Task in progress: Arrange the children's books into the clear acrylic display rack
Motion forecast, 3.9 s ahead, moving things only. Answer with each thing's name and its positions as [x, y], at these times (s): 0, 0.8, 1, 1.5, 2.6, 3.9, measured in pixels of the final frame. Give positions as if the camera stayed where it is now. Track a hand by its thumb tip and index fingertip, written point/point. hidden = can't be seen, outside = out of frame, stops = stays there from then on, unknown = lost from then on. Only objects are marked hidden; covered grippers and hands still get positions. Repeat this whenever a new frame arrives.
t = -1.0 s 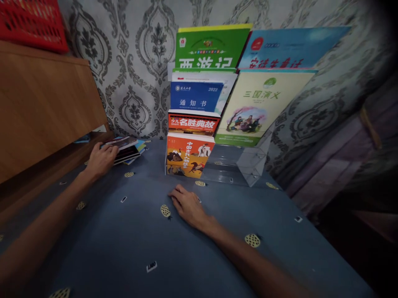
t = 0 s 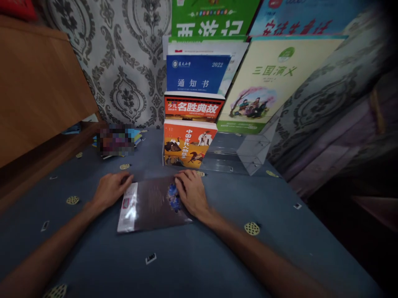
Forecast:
blue children's book with dark back cover: [155, 203] [154, 209] [155, 210] [156, 211] [153, 240] [159, 219]
left hand: [132, 176]/[129, 181] [149, 191]/[157, 186] [148, 192]/[154, 186] [146, 192]/[153, 188] [155, 203]/[162, 201] [159, 214]/[158, 201]
right hand: [176, 179]/[172, 179] [162, 200]/[158, 184] [167, 200]/[164, 182] [169, 205]/[167, 186] [177, 256]/[160, 235] [190, 228]/[160, 223]

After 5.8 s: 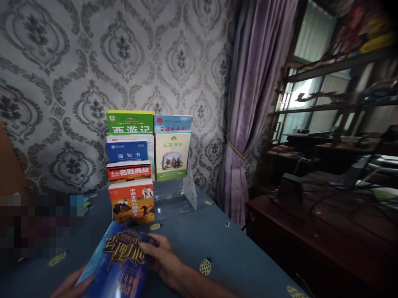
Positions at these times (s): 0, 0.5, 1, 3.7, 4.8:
blue children's book with dark back cover: [119, 268] [126, 280] [131, 285] [138, 297] outside
right hand: [140, 247]/[142, 239] [138, 248]/[140, 247] [144, 245]/[144, 237] [144, 262]/[142, 242] outside/[160, 285]

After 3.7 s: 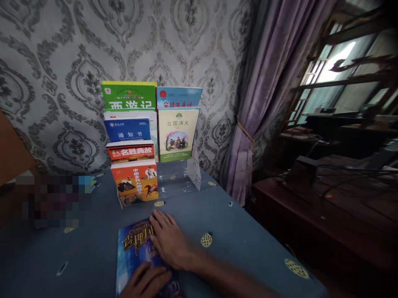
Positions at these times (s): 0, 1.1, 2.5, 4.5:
blue children's book with dark back cover: [144, 261] [146, 270] [146, 264] [148, 257]
left hand: outside/[173, 276] [123, 237]/[127, 227] [125, 240]/[128, 228] outside
right hand: [149, 234]/[147, 217] [169, 288]/[164, 252] [151, 232]/[152, 214] [156, 233]/[153, 219]

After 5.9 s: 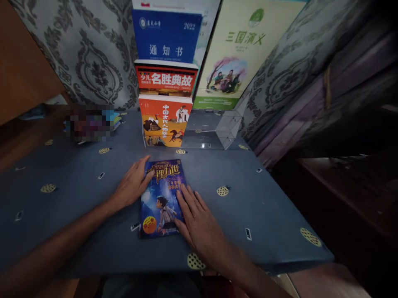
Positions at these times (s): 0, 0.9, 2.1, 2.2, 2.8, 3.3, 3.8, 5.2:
blue children's book with dark back cover: [164, 196] [167, 190] [169, 185] [169, 186] [167, 186] [168, 188] [166, 188] [171, 148]
left hand: [154, 171]/[151, 157] [165, 200]/[162, 171] [161, 182]/[161, 163] [157, 172]/[157, 162] [156, 160]/[155, 159] [151, 172]/[152, 163] [150, 171]/[151, 163] [145, 165]/[169, 145]
right hand: [173, 218]/[177, 189] [175, 215]/[182, 188] [184, 155]/[177, 153] [183, 157]/[176, 152] [178, 159]/[173, 153] [176, 164]/[179, 150] [156, 169]/[144, 155] [201, 135]/[177, 140]

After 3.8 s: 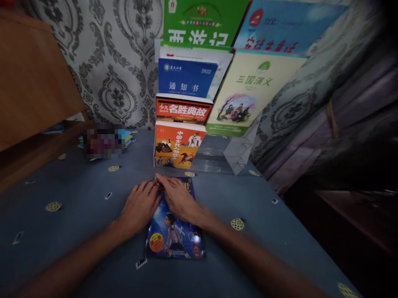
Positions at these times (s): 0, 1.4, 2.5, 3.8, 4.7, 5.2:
blue children's book with dark back cover: [175, 216] [184, 175] [170, 215] [174, 213] [168, 211] [167, 212]
left hand: [158, 195]/[160, 185] [160, 194]/[186, 174] [151, 215]/[154, 202] [167, 200]/[172, 193] [165, 175]/[171, 173] [158, 173]/[161, 173]
right hand: [165, 192]/[154, 176] [213, 162]/[189, 164] [148, 195]/[142, 184] [188, 214]/[183, 196] [151, 275]/[134, 260] [154, 201]/[150, 187]

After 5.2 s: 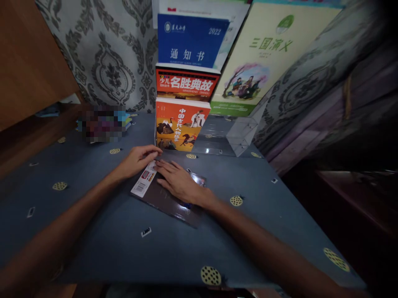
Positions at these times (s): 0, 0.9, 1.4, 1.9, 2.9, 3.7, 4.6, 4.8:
blue children's book with dark back cover: [169, 190] [178, 176] [182, 172] [178, 172] [289, 66] [268, 81] [243, 104] [242, 104]
left hand: [158, 153]/[162, 154] [156, 177]/[159, 177] [162, 171]/[158, 163] [163, 174]/[156, 169] [257, 75]/[259, 64] [244, 90]/[244, 78] [226, 110]/[227, 94] [225, 112]/[225, 96]
right hand: [155, 181]/[151, 168] [215, 170]/[188, 171] [207, 177]/[201, 181] [205, 178]/[197, 174] [308, 83]/[329, 46] [283, 100]/[289, 77] [260, 114]/[266, 101] [259, 114]/[268, 99]

